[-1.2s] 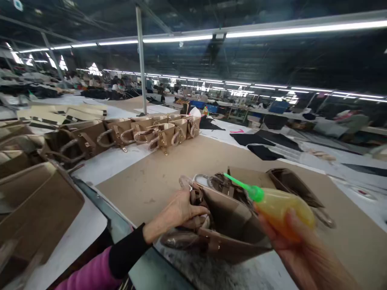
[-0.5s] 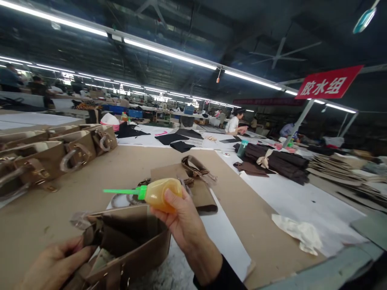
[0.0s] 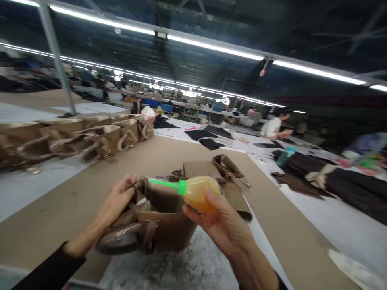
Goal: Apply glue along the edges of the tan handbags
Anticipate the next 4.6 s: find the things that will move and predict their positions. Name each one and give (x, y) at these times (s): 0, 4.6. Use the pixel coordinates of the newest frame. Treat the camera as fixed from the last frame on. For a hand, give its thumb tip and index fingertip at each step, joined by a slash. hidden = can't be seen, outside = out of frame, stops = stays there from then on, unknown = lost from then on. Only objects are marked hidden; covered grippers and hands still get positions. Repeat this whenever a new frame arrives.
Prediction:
glue bottle with green nozzle: (199, 194) (221, 217)
right hand: (209, 189)/(204, 184) (221, 219)/(227, 205)

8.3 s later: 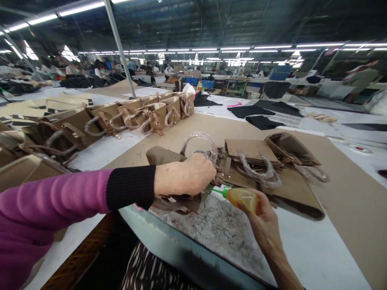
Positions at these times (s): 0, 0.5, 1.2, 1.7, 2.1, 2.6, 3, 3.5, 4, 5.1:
glue bottle with green nozzle: (241, 199) (238, 209) (239, 216) (238, 220) (239, 229) (238, 233) (239, 245) (239, 244) (239, 245) (234, 223)
tan handbag with wrapped handles: (178, 179) (172, 191) (171, 196) (170, 198) (170, 198) (170, 200) (170, 200) (171, 200) (171, 199) (171, 193)
left hand: (202, 179)/(204, 181) (192, 198)/(195, 193) (189, 199)/(193, 194) (187, 201)/(192, 196) (186, 202)/(190, 197) (186, 203)/(190, 197) (185, 201)/(190, 196) (185, 200)/(190, 195) (187, 200)/(191, 194) (186, 193)/(192, 191)
right hand: (241, 200)/(248, 191) (239, 209)/(244, 200) (240, 215)/(242, 207) (240, 218)/(241, 211) (242, 227)/(241, 218) (240, 233)/(238, 222) (243, 246)/(239, 231) (242, 244)/(237, 230) (242, 245)/(238, 231) (233, 226)/(240, 215)

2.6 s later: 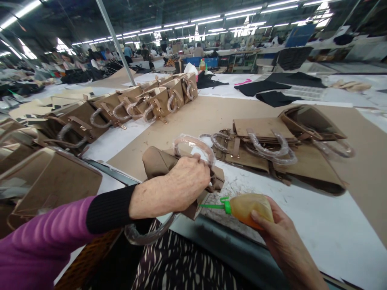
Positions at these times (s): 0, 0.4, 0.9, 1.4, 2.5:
glue bottle with green nozzle: (249, 209) (249, 220) (249, 219) (249, 220) (244, 200)
left hand: (194, 184)/(198, 178) (193, 182)/(198, 177) (193, 180)/(198, 176) (195, 181)/(198, 175) (193, 175)/(199, 172)
right hand: (250, 209)/(248, 199) (253, 221)/(249, 207) (253, 219)/(247, 206) (253, 220)/(248, 207) (243, 203)/(250, 193)

